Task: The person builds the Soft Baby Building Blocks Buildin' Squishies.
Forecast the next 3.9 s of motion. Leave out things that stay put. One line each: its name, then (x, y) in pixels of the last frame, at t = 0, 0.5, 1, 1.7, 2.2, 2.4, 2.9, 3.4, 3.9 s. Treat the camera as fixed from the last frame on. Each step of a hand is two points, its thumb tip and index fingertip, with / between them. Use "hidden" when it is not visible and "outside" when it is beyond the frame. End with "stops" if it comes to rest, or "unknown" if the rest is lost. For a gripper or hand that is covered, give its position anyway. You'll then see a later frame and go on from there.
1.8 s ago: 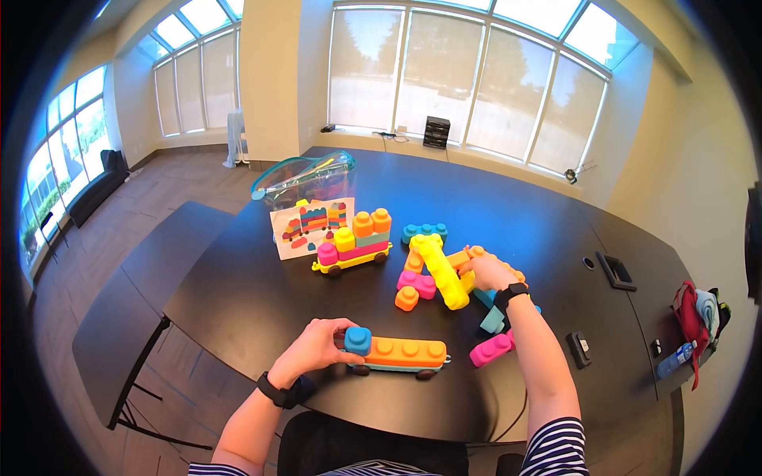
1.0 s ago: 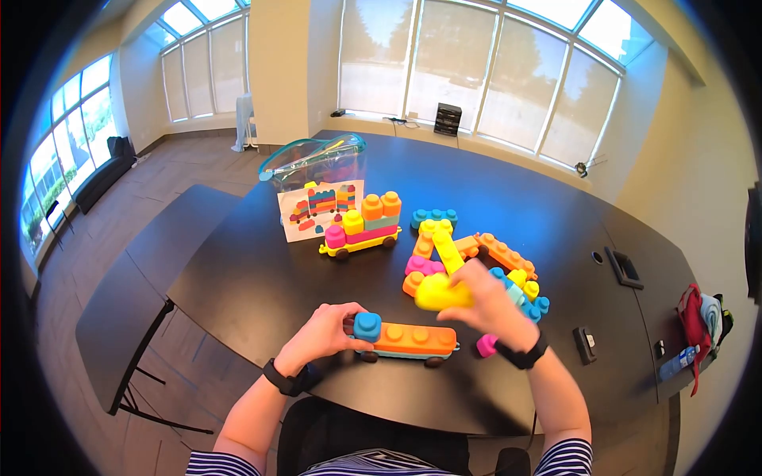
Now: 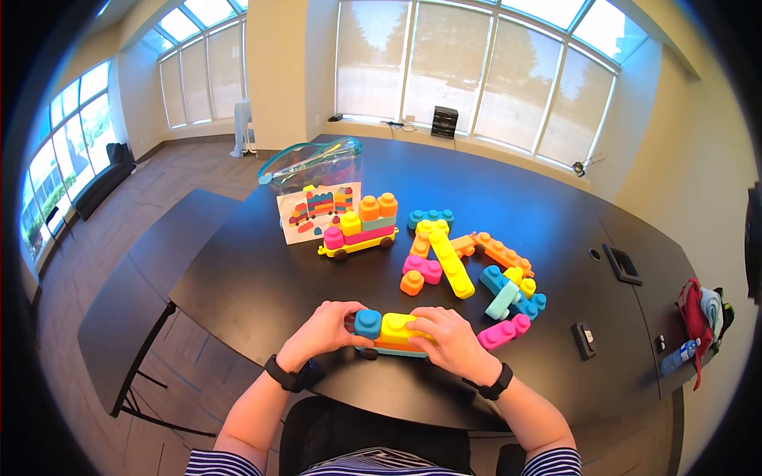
yellow three-stud block: (402, 326) (423, 330) (423, 330) (420, 329) (420, 332) (428, 330) stops
pink two-stud block: (423, 269) (423, 269) (417, 266) (382, 315) stops
long yellow four-stud block: (451, 263) (451, 263) (451, 263) (451, 263) (451, 263) (451, 263) (462, 241) (470, 267) (470, 267)
right hand: (412, 342)/(410, 327) (438, 300)/(433, 281) (427, 277)/(428, 262) (394, 333)/(389, 308) (395, 334)/(384, 311) (424, 285)/(428, 258) (451, 269)/(474, 242) (483, 284)/(480, 265) (490, 343)/(487, 316)

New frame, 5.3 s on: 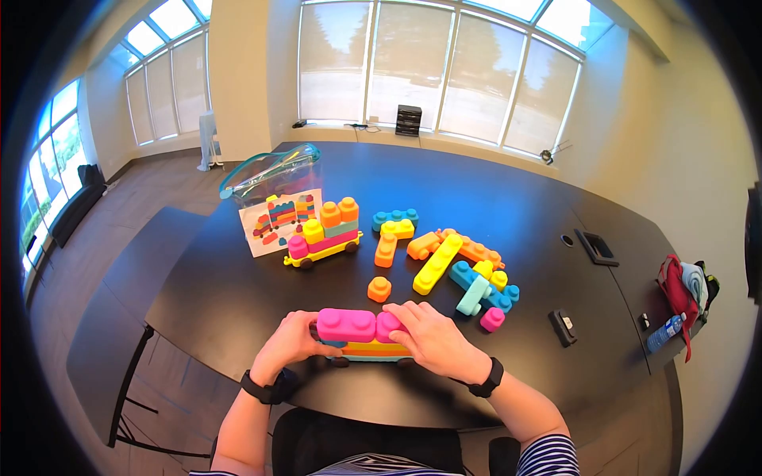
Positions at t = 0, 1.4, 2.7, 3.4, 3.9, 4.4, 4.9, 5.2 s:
block train car with light blue base: (371, 351) (380, 352) (376, 351) (424, 349) (428, 348) (407, 348) (377, 347) (361, 336)
yellow three-stud block: (383, 345) (392, 345) hidden (436, 345) (440, 344) (415, 343) (387, 340) (373, 331)
pink two-stud block: (346, 325) (352, 326) (355, 338) (404, 338) (411, 337) (390, 335) (349, 333) (336, 327)
pink two-stud block: (393, 327) (401, 328) (392, 338) (494, 303) (487, 293) (461, 316) (413, 325) (391, 296)
long blue four-stud block: (472, 282) (472, 254) (368, 316) (430, 316) (437, 315) (415, 314) (380, 311) (365, 298)
orange single-stud block: (379, 289) (379, 289) (379, 289) (379, 289) (378, 288) (381, 298) (329, 298) (311, 296)
left hand: (341, 355)/(340, 326) (344, 355)/(343, 324) (346, 336)/(338, 286) (354, 292)/(353, 274) (377, 301)/(384, 278) (392, 317)/(394, 279) (344, 321)/(343, 281) (327, 320)/(322, 280)
right hand: (393, 335)/(389, 308) (485, 274)/(496, 257) (397, 323)/(387, 304) (454, 320)/(447, 305) (459, 318)/(454, 303) (434, 318)/(431, 303) (401, 308)/(384, 283) (380, 235)/(381, 213)

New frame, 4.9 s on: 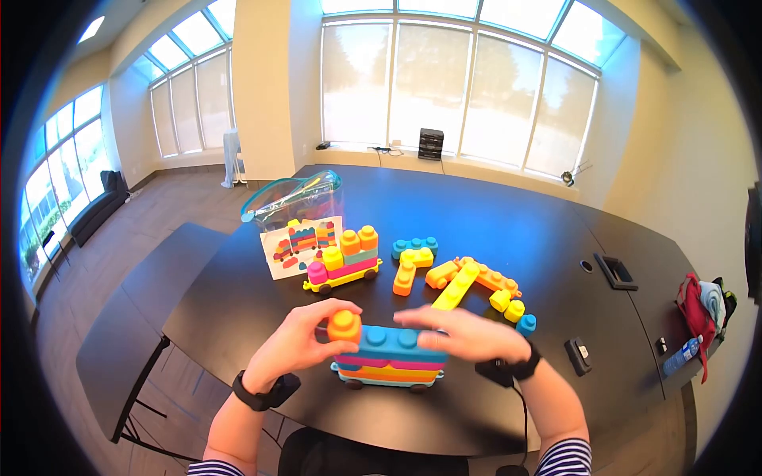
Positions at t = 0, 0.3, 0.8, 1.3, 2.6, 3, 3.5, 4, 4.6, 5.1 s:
block train car with light blue base: (388, 376) (373, 364) (364, 354) (367, 361) (398, 284) (421, 257) stops
yellow three-stud block: (399, 370) (385, 360) (381, 358) (377, 357) (407, 273) (432, 251) stops
pink two-stud block: (362, 362) (349, 353) (346, 343) (342, 352) (386, 273) (408, 240) stops
pink two-stud block: (416, 365) (400, 354) (387, 341) (392, 350) hidden (442, 243) stops
long blue four-stud block: (391, 344) (377, 337) (367, 327) (368, 332) (396, 254) (422, 228) (417, 224) (417, 223) (426, 225) (426, 225)
orange single-stud block: (344, 327) (326, 325) (320, 321) (321, 323) (381, 247) (405, 214) (401, 209) stops
blue three-stud block: (414, 246) (400, 247) (401, 261) (436, 295) (449, 291) stops
yellow two-stud block: (417, 257) (409, 256) (419, 271) (457, 301) stops
orange two-stud block: (405, 278) (405, 278) (411, 292) (446, 322) stops
orange wheeled train base: (493, 281) (493, 281) (493, 281) (493, 281) (493, 281) (493, 281) (493, 281) (493, 281) (492, 275) (455, 268)
block train car with yellow base: (343, 263) (343, 263) (343, 263) (343, 263) (345, 261) (352, 261) (354, 257) (357, 257) (351, 261) (351, 261)
left hand: (357, 350)/(358, 312) (340, 348)/(338, 310) (333, 343)/(331, 307) (337, 345)/(334, 308) (340, 280)/(323, 248) (345, 279)/(333, 258) (348, 275)/(335, 255) (352, 274)/(339, 256) (322, 272)/(309, 261) (350, 359)/(343, 325)
right hand: (414, 340)/(399, 314) (399, 264)/(400, 242) (397, 281)/(399, 261) (442, 314)/(429, 294) (413, 262)/(393, 239) (435, 245)/(423, 219) (429, 242)/(418, 214) (423, 243)/(420, 212) (498, 295)/(501, 277) (454, 296)/(458, 277)

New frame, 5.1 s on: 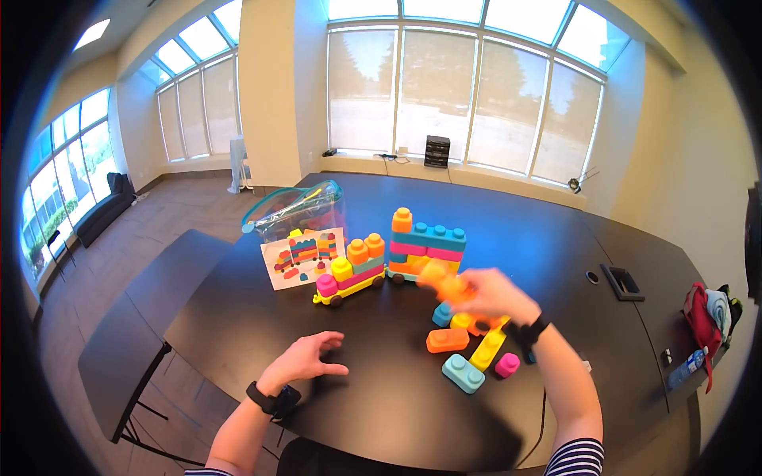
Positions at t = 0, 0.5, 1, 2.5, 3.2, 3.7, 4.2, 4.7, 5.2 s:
blue three-stud block: (443, 314) (443, 314) (443, 314) (406, 382) (388, 381) (377, 377) stops
orange wheeled train base: (452, 287) (393, 388) (409, 392) (403, 402) (394, 402) (393, 397) (396, 394) (399, 395) (392, 395)
yellow single-stud block: (520, 328) (520, 328) (520, 328) (520, 328) (520, 328) (520, 328) (520, 328) (522, 315) (431, 383)
left hand: (348, 373)/(341, 338) (367, 403)/(374, 365) (362, 393)/(367, 366) (383, 407)/(402, 356) (372, 395)/(383, 364) (360, 393)/(367, 361) stops
right hand: (453, 312)/(459, 291) (403, 407)/(405, 377) (495, 347)/(497, 338) (430, 400)/(425, 371) (411, 398)/(403, 369) (503, 310)/(498, 293) (537, 324)/(535, 310) (516, 327)/(527, 304) (430, 397)/(427, 371)

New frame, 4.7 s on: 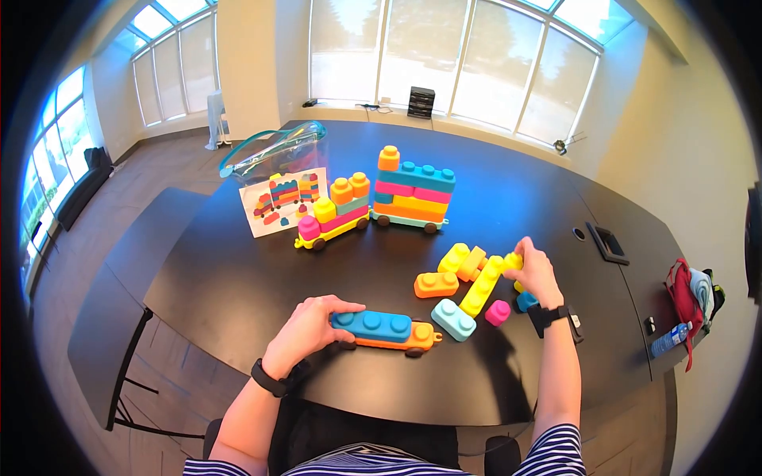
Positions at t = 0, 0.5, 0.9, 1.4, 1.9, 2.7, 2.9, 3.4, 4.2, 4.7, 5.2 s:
blue three-stud block: (371, 325) (371, 325) (371, 327) (370, 326) (374, 327) (376, 339) (375, 340) (391, 336) (391, 335) (388, 334) (375, 341)
orange two-stud block: (436, 284) (436, 284) (436, 284) (436, 284) (429, 284) (356, 314) (355, 316) stops
orange two-stud block: (472, 264) (472, 264) (472, 264) (472, 264) (472, 264) (472, 264) (472, 264) (472, 264) (449, 271) (422, 316) (407, 324)
yellow single-stud block: (513, 262) (422, 330) (419, 332) (420, 335) (425, 337) (425, 338) (425, 338) (425, 339) (423, 337) (421, 342) hidden
left hand: (354, 343)/(361, 307) (353, 343)/(361, 308) (353, 340)/(362, 307) (351, 343)/(360, 308) (352, 344)/(363, 302) (343, 338)/(345, 286) (343, 340)/(346, 289) (357, 339)/(360, 293) (360, 340)/(367, 304) stops
right hand: (507, 274)/(519, 251) (422, 345)/(419, 316) (411, 349)/(415, 321) (429, 336)/(418, 310) (444, 292)/(434, 272) (362, 330)/(362, 300) (363, 333)/(362, 303) (408, 285)/(411, 252) (442, 301)/(437, 248) (430, 331)/(417, 297) (418, 340)/(400, 313)

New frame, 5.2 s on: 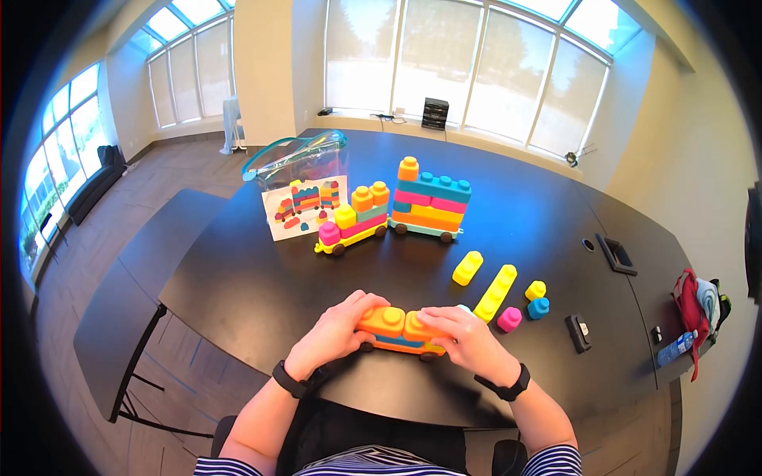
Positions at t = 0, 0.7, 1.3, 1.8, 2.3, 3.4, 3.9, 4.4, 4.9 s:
blue three-stud block: (394, 342) (394, 342) (401, 344) (413, 345) stops
yellow two-stud block: (468, 268) (468, 268) (468, 268) (468, 269) (435, 267) (391, 339) (403, 336) (412, 324) (406, 327)
orange two-stud block: (381, 320) (378, 321) (388, 323) (402, 326) (397, 323) (398, 335) stops
orange two-stud block: (426, 325) (430, 331) (442, 332) (454, 335) (451, 334) (451, 340) (453, 339) (456, 333) (449, 342)
orange wheeled train base: (402, 350) (401, 351) (408, 351) (419, 353) stops
yellow single-stud block: (535, 290) (535, 290) (535, 290) (535, 290) (535, 290) (535, 290) (536, 290) (532, 268) (445, 318)
left hand: (373, 339)/(385, 306) (370, 336)/(383, 305) (378, 339)/(392, 309) (396, 344)/(406, 309) (384, 342)/(384, 289) (383, 335)/(390, 292) (389, 333)/(401, 289) (388, 335)/(407, 297) (388, 336)/(407, 297)
right hand: (435, 342)/(420, 315) (461, 325)/(450, 293) (475, 322)/(464, 290) (479, 272)/(461, 259) (443, 279)/(438, 241) (435, 308)/(425, 273) (538, 290)/(545, 274) (524, 275)/(533, 256) (439, 330)/(439, 302)

